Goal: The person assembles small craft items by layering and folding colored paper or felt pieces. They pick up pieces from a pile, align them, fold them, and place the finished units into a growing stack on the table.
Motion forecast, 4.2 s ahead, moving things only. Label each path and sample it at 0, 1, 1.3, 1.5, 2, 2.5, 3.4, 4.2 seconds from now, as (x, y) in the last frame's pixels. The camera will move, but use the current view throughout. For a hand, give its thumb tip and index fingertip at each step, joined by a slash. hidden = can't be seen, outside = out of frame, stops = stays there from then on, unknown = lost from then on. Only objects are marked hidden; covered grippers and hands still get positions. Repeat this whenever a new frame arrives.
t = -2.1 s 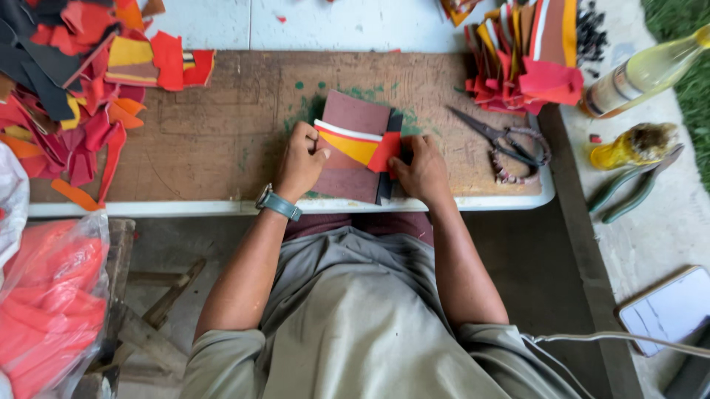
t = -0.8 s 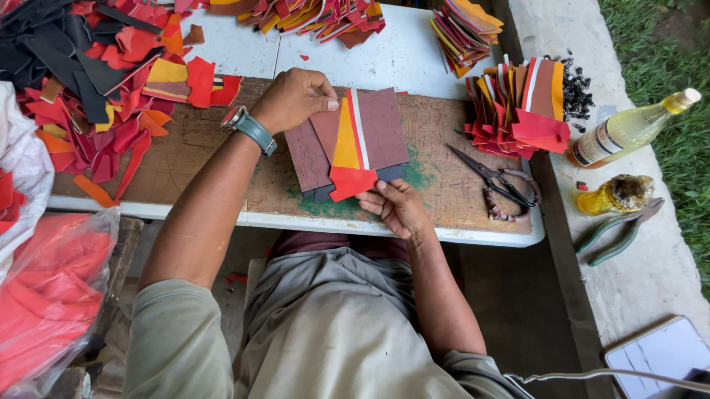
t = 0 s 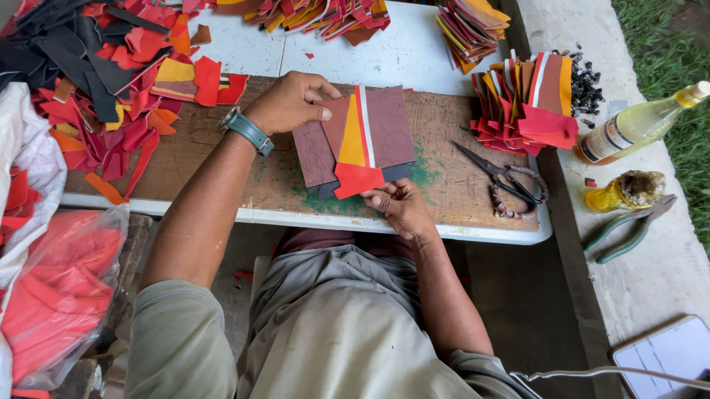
mauve rectangular pad with black edge: (355, 139) (357, 142) (353, 147) (351, 165) stops
brown and yellow panel with white stripe and red tab: (353, 141) (354, 144) (353, 147) (352, 163) (367, 179) stops
left hand: (327, 117)/(337, 97) (331, 119)/(338, 102) (327, 123)/(330, 108) (323, 162)/(317, 154) (365, 189)/(369, 183) (373, 197)/(371, 181) stops
right hand: (375, 199)/(376, 179) (376, 203)/(380, 190) (392, 204)/(392, 185) (411, 195)/(427, 166) (390, 182)/(386, 180) (393, 173)/(390, 173) stops

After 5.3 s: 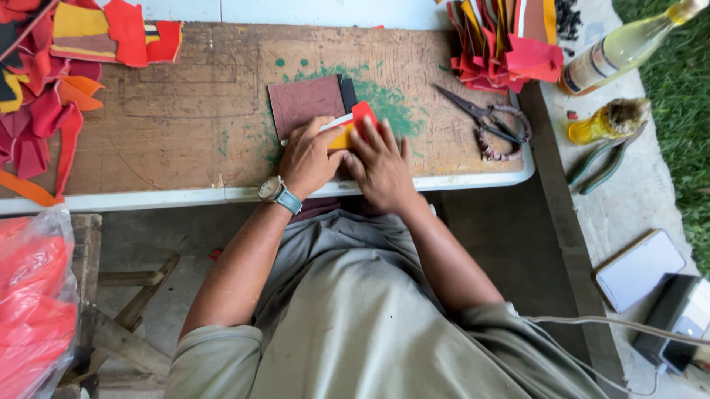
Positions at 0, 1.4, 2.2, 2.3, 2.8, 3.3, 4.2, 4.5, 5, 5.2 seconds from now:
brown and yellow panel with white stripe and red tab: (339, 132) (349, 148) (561, 27) stops
yellow and brown panel with red and yellow stripes: (82, 32) (82, 32) (82, 32) (82, 32) (82, 32) outside outside outside (156, 19) (303, 37)
red notched tab piece: (128, 33) (128, 33) (128, 33) (128, 33) (128, 33) outside outside outside outside (330, 65)
small black-striped panel with red tab: (158, 40) (158, 40) (158, 40) (158, 40) (158, 40) (158, 40) (146, 13) (122, 3) (209, 38) (209, 38)
left hand: (346, 152)/(340, 123) (333, 153)/(325, 132) (343, 152)/(327, 126) (342, 148)/(328, 124) (304, 127)/(294, 115) (117, 5)/outside (119, 20)/(106, 23) outside (110, 23)/(116, 13) (291, 86)/(288, 83)
right hand: (346, 156)/(353, 126) (371, 143)/(370, 134) (537, 47)/(590, 28) (550, 58)/(620, 28) (417, 135)/(430, 110) (411, 140)/(414, 128) (150, 99)/(145, 44) (169, 106)/(145, 50) (266, 73)/(259, 41) (311, 78)/(304, 59)

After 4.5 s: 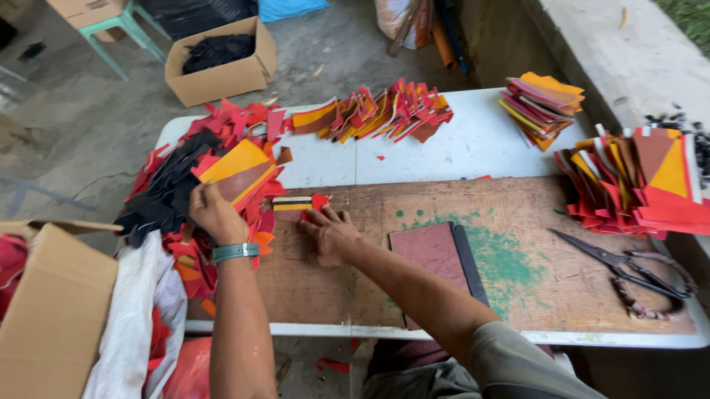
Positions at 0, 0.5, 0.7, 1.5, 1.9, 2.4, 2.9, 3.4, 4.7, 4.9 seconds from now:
mauve rectangular pad with black edge: (437, 272) (437, 272) (437, 272) (437, 272) (437, 272) (437, 272) (424, 267) (425, 261) (456, 248) (453, 251)
yellow and brown panel with red and yellow stripes: (238, 173) (317, 211) (404, 209) (453, 254) (444, 266) (447, 284) (419, 275) (421, 270) (447, 246) (449, 255)
red notched tab piece: (203, 168) (286, 201) (425, 223) (477, 248) (479, 287) (504, 300) (491, 298) (503, 296) (519, 309) (521, 310)
small black-striped panel with red tab: (301, 206) (322, 231) stops
left hand: (209, 181)/(215, 182) (291, 214)/(294, 207) (403, 242)/(400, 238) (413, 252)/(431, 247) (437, 269)/(431, 248) (428, 281)/(423, 252) (402, 270)/(391, 270) (403, 259)/(387, 239) (428, 210)/(419, 215) (429, 223)/(417, 225)
right hand: (312, 257)/(302, 219) (383, 229)/(378, 208) (419, 233)/(412, 218) (483, 270)/(469, 243) (470, 303)/(468, 255) (485, 313)/(492, 303) (489, 286)/(485, 280) (500, 284)/(497, 272) (508, 284)/(511, 284) (509, 284)/(512, 281)

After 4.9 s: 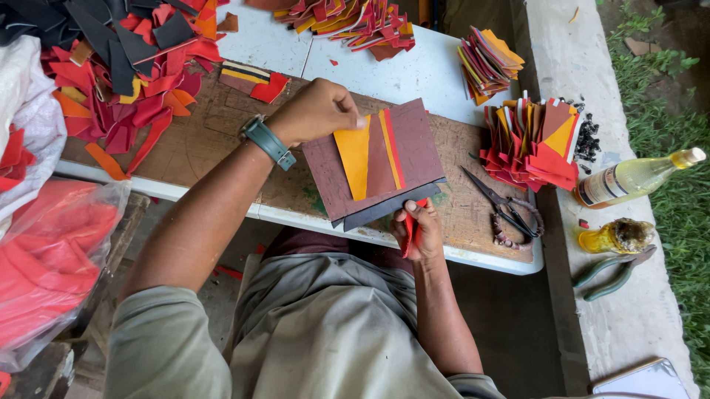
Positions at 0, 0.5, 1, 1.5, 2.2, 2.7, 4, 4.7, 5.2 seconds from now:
mauve rectangular pad with black edge: (373, 163) (374, 160) (373, 163) (371, 163) (371, 165) (352, 132) (349, 146) (342, 146) (339, 151)
yellow and brown panel with red and yellow stripes: (369, 153) (369, 149) (369, 154) (368, 156) (367, 156) (344, 125) (347, 138) (341, 137) (338, 141)
red notched tab piece: (412, 227) (414, 224) (413, 226) (412, 225) (411, 224) (390, 210) (366, 193) (353, 194) (351, 196)
left hand: (361, 121)/(349, 121) (360, 117)/(350, 118) (365, 104)/(356, 116) (365, 147)/(355, 143) (367, 141)/(369, 137) (343, 112)/(334, 104) (347, 126)/(330, 114) (343, 125)/(327, 113) (343, 130)/(345, 103)
right hand: (410, 203)/(412, 202) (412, 202)/(414, 202) (410, 203)/(412, 200) (408, 203)/(410, 199) (408, 202)/(411, 201) (389, 227)/(425, 178) (378, 198)/(391, 189) (366, 202)/(380, 190) (365, 203)/(380, 194)

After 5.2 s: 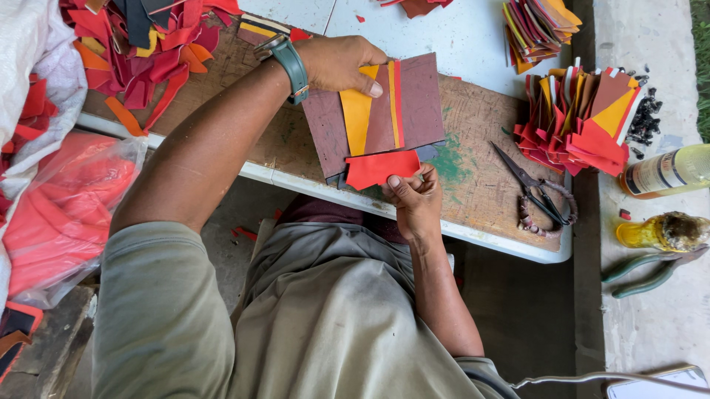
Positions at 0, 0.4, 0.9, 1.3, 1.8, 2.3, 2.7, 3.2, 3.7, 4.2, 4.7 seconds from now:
mauve rectangular pad with black edge: (374, 120) (375, 121) (373, 124) (367, 121) (367, 119) (374, 125) (364, 153) (387, 154) stops
yellow and brown panel with red and yellow stripes: (373, 109) (374, 110) (370, 113) (366, 111) (365, 109) (369, 115) (358, 147) (376, 146) (376, 143) (400, 150) (382, 166)
red notched tab piece: (382, 168) (382, 169) (377, 170) (373, 167) (373, 166) (384, 169) (386, 178) (402, 180) (432, 160) (446, 171) (446, 174)
left hand: (380, 97)/(385, 66) (379, 99)/(380, 75) (377, 100)/(386, 70) (373, 100)/(379, 80) (372, 98)/(373, 87) (371, 103)/(380, 94) (348, 137)/(335, 108) (354, 189)/(349, 174) (404, 174)/(402, 155) (413, 182)/(418, 162) (412, 195)/(412, 180)
right hand: (396, 177)/(413, 169) (396, 177)/(412, 172) (394, 177)/(406, 171) (420, 174)/(401, 170) (425, 176)/(403, 171) (425, 176)/(398, 168) (398, 188)/(431, 155) (410, 163)/(419, 164) (428, 186)/(435, 165) (434, 194)/(432, 173) (425, 197)/(434, 171)

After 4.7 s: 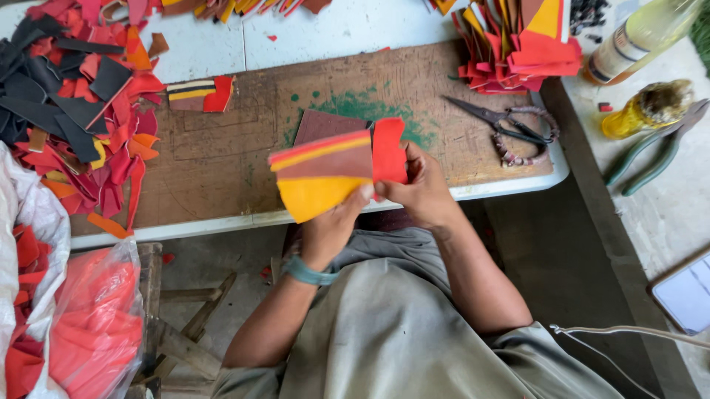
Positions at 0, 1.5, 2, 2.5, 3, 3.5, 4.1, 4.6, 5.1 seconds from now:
yellow and brown panel with red and yellow stripes: (323, 174) (338, 188) (335, 211) (331, 203) (336, 198) (332, 206) (337, 204) (339, 213) (342, 217)
red notched tab piece: (388, 153) (380, 186) (384, 190) (370, 182) (370, 182) (375, 199) (375, 195) (380, 200) (384, 209)
left hand: (365, 188)/(359, 172) (353, 189)/(344, 175) (335, 227)/(357, 200) (351, 199)/(351, 180) (354, 194)/(343, 166) (351, 192)/(350, 180) (349, 193)/(343, 165) (354, 194)/(356, 190) (355, 187)/(358, 187)
right hand: (375, 187)/(377, 154) (372, 196)/(375, 165) (372, 205)/(372, 162) (368, 195)/(372, 165) (364, 195)/(371, 169) (367, 191)/(370, 185) (365, 194)/(363, 183) (372, 191)/(374, 184) (375, 188)/(375, 181)

